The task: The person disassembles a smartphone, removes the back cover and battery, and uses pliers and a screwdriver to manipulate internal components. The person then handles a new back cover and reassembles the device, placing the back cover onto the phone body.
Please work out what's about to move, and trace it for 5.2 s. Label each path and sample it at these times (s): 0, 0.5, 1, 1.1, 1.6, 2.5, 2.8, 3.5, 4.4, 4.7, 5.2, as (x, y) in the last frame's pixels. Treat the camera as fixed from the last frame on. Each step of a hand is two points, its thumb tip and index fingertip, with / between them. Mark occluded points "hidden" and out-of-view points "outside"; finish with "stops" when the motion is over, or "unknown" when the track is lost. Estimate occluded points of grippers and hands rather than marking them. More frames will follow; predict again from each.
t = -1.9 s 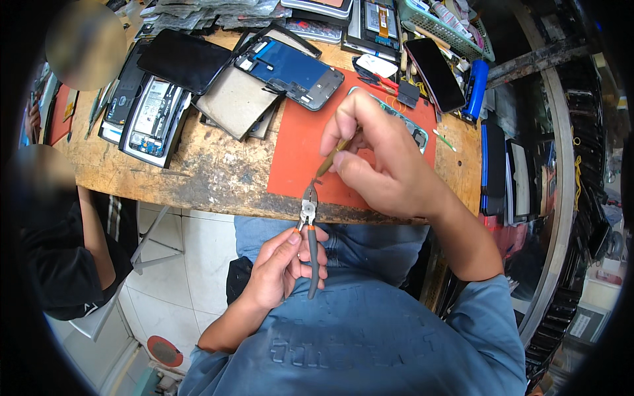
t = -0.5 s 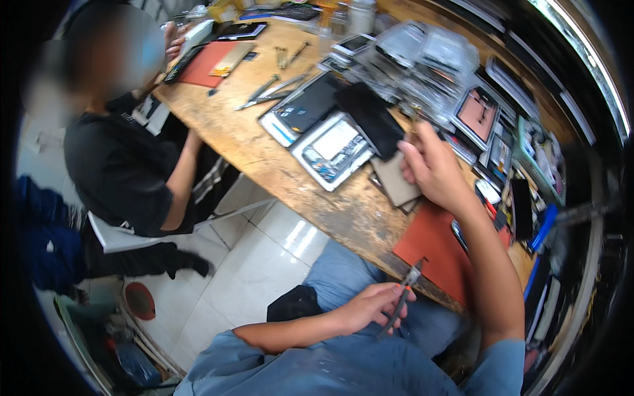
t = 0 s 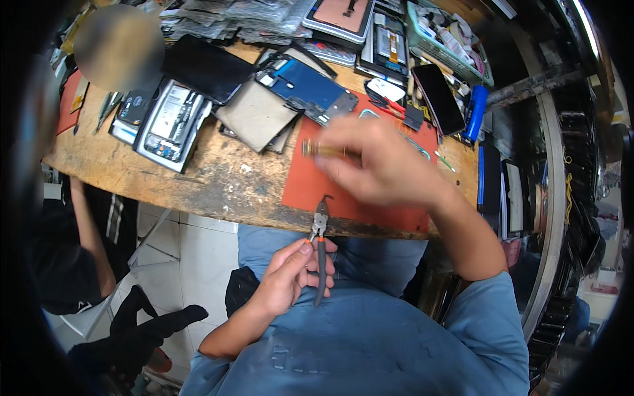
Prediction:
grey-handled cutting pliers: (319, 241) (313, 240) (261, 162) (262, 152) (262, 183) (402, 112) hidden hidden hidden hidden hidden
brass precision screwdriver: (335, 151) (331, 192) (289, 88) (279, 86) (348, 198) hidden hidden (409, 167) (410, 171) (408, 171) (411, 160)
opened mint-green phone body with battery: (401, 139) (401, 139) (401, 139) (401, 139) (401, 139) (401, 139) (401, 139) (407, 152) (372, 190) (373, 193) (367, 189)
left hand: (306, 243)/(331, 247) (297, 243)/(325, 248) (239, 166)/(284, 156) (240, 156)/(286, 143) (243, 194)/(285, 166) (263, 192)/(257, 159) (252, 189)/(253, 185) (256, 193)/(258, 189) (345, 173)/(351, 166) (341, 169)/(353, 166) (299, 196)/(301, 188)
right hand: (328, 161)/(320, 155) (336, 199)/(328, 187) (280, 99)/(274, 88) (273, 95)/(265, 85) (320, 210)/(318, 173) (417, 149)/(386, 136) (467, 21)/(449, 44) (383, 197)/(404, 145) (406, 177)/(410, 169) (404, 179)/(409, 169) (407, 167)/(410, 166)

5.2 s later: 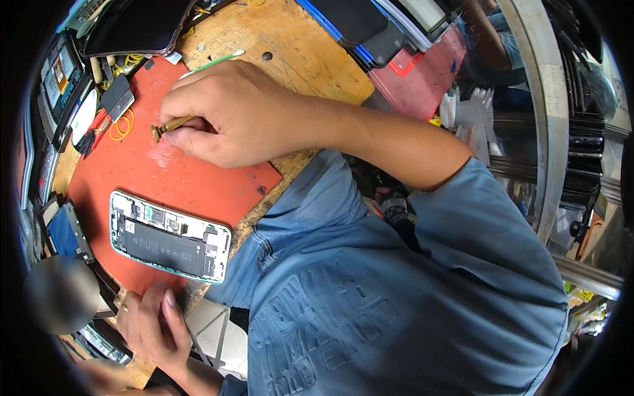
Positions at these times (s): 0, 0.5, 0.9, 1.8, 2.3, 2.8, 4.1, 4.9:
brass precision screwdriver: (178, 123) (205, 119) (199, 129) (188, 146) (193, 139) (188, 130) (203, 109) (203, 109)
flat metal scalpel blade: hidden hidden hidden hidden hidden hidden (226, 27) outside
left hand: (159, 293)/(153, 285) (159, 302)/(152, 300) (162, 274)/(157, 279) (167, 271)/(149, 231) (183, 286)/(157, 248) (224, 281)/(187, 200) (137, 293)/(129, 295) (137, 310)/(132, 311)
right hand: (182, 137)/(187, 129) (200, 128)/(195, 121) (195, 132)/(191, 125) (202, 150)/(189, 137) (205, 139)/(180, 128) (203, 130)/(188, 118) (234, 28)/(230, 24) (225, 15)/(223, 9)

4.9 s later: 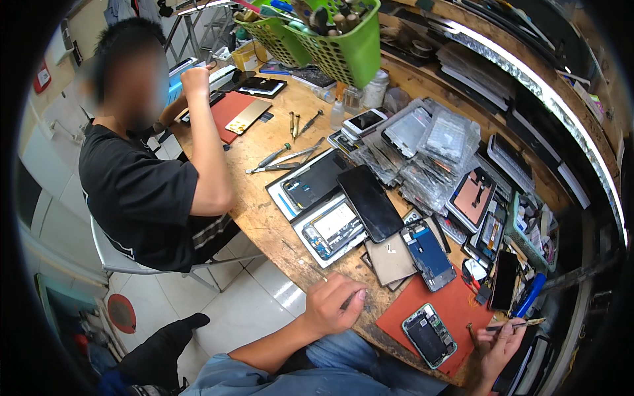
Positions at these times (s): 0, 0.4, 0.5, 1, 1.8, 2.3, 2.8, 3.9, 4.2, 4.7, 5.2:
flat metal scalpel blade: (517, 325) (497, 339) (492, 339) (489, 338) (484, 335) (485, 335) (485, 333) (462, 314) (457, 310) (455, 313) (462, 313)
left hand: (361, 292)/(363, 288) (361, 293)/(365, 289) (361, 293)/(365, 289) (361, 294)/(365, 290) (363, 295)/(366, 290) (364, 294)/(367, 291) (363, 294)/(366, 290) (350, 291)/(354, 288) (286, 224)/(288, 221) (255, 124)/(250, 122) (250, 103)/(243, 99)
right hand: (509, 322)/(509, 317) (479, 332)/(483, 330) (474, 334)/(477, 331) (471, 335)/(472, 332) (472, 334)/(472, 330) (483, 332)/(481, 326) (478, 332)/(475, 327) (461, 335)/(464, 322) (451, 332)/(457, 318) (439, 347)/(455, 328) (425, 351)/(454, 329)

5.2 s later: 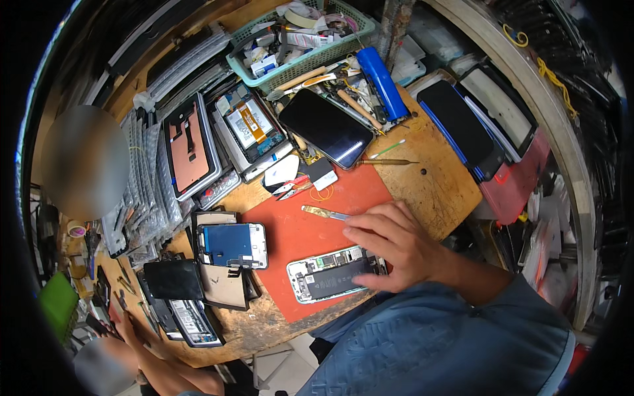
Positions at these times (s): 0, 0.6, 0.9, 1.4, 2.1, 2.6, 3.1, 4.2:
opened mint-green phone body with battery: (335, 274) (356, 240) (369, 203) (371, 198) stops
gold-backed phone panel with flex cable: hidden hidden (275, 336) (328, 291) (304, 298) (333, 308) (312, 285) (314, 275)
left hand: (119, 294)/(116, 297) (117, 338)/(120, 329) (284, 354)/(236, 323) (315, 296)/(293, 267) (322, 296)/(303, 277) (304, 302)/(297, 303) (279, 342)/(277, 340) (235, 316)/(231, 315)
right hand: (358, 276)/(349, 235) (380, 261)/(368, 222) (393, 217)/(388, 180) (370, 309)/(355, 286) (352, 289)/(344, 280) (381, 293)/(373, 287) (363, 279)/(351, 267) (379, 302)/(376, 294)

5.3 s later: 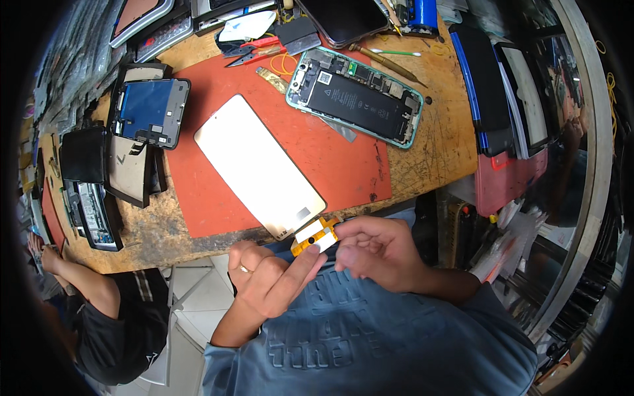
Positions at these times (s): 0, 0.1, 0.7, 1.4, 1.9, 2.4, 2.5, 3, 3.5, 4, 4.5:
opened mint-green phone body with battery: (355, 97) (355, 97) (355, 97) (355, 97) (358, 98) (368, 126) (369, 125) (362, 34) outside outside outside
gold-backed phone panel with flex cable: (261, 167) (261, 166) (252, 160) (250, 159) (249, 153) (245, 148) (245, 147) (244, 151) (233, 122) (241, 127) (239, 130)
black smartphone: (344, 15) (344, 15) (344, 15) (344, 15) (344, 15) (344, 15) (344, 15) (344, 15) (344, 15) outside outside
left hand: (316, 258)/(312, 249) (317, 257)/(313, 248) (303, 233)/(305, 220) (289, 241)/(283, 199) (286, 228)/(286, 209) (278, 220)/(280, 199) (277, 219)/(276, 197) (279, 214)/(257, 177) (275, 176)/(248, 145) (291, 211)/(282, 195) (290, 213)/(284, 199)
right hand: (338, 250)/(328, 240) (331, 247)/(323, 239) (325, 227)/(316, 225) (327, 227)/(327, 213) (387, 147)/(407, 77) (390, 172)/(392, 93) (391, 167)/(392, 88) (377, 96)/(400, 22) (298, 15)/outside (367, 9)/outside (353, 15)/(362, 16)

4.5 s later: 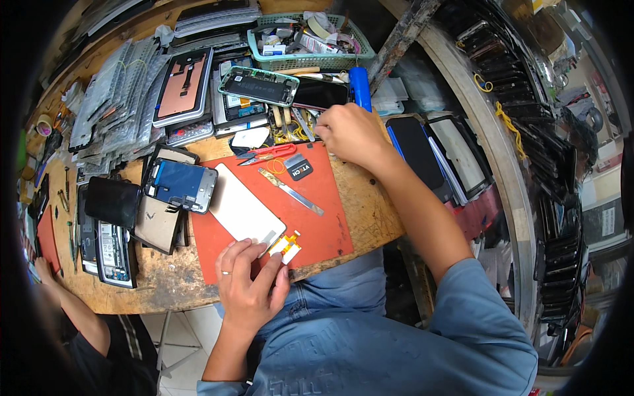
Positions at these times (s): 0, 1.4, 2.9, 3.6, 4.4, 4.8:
black-handled knife: hidden (316, 112) (318, 197) (336, 229) (327, 208) (323, 207)
left hand: (282, 271)/(278, 259) (288, 269)/(282, 255) (292, 272)/(293, 255) (291, 260)/(290, 250) (266, 287)/(270, 273) (269, 277)/(280, 253)
right hand: (319, 126)/(325, 125) (316, 137)/(327, 132) (299, 222)/(299, 215) (311, 243)/(311, 239) (302, 230)/(306, 223) (298, 228)/(302, 221)

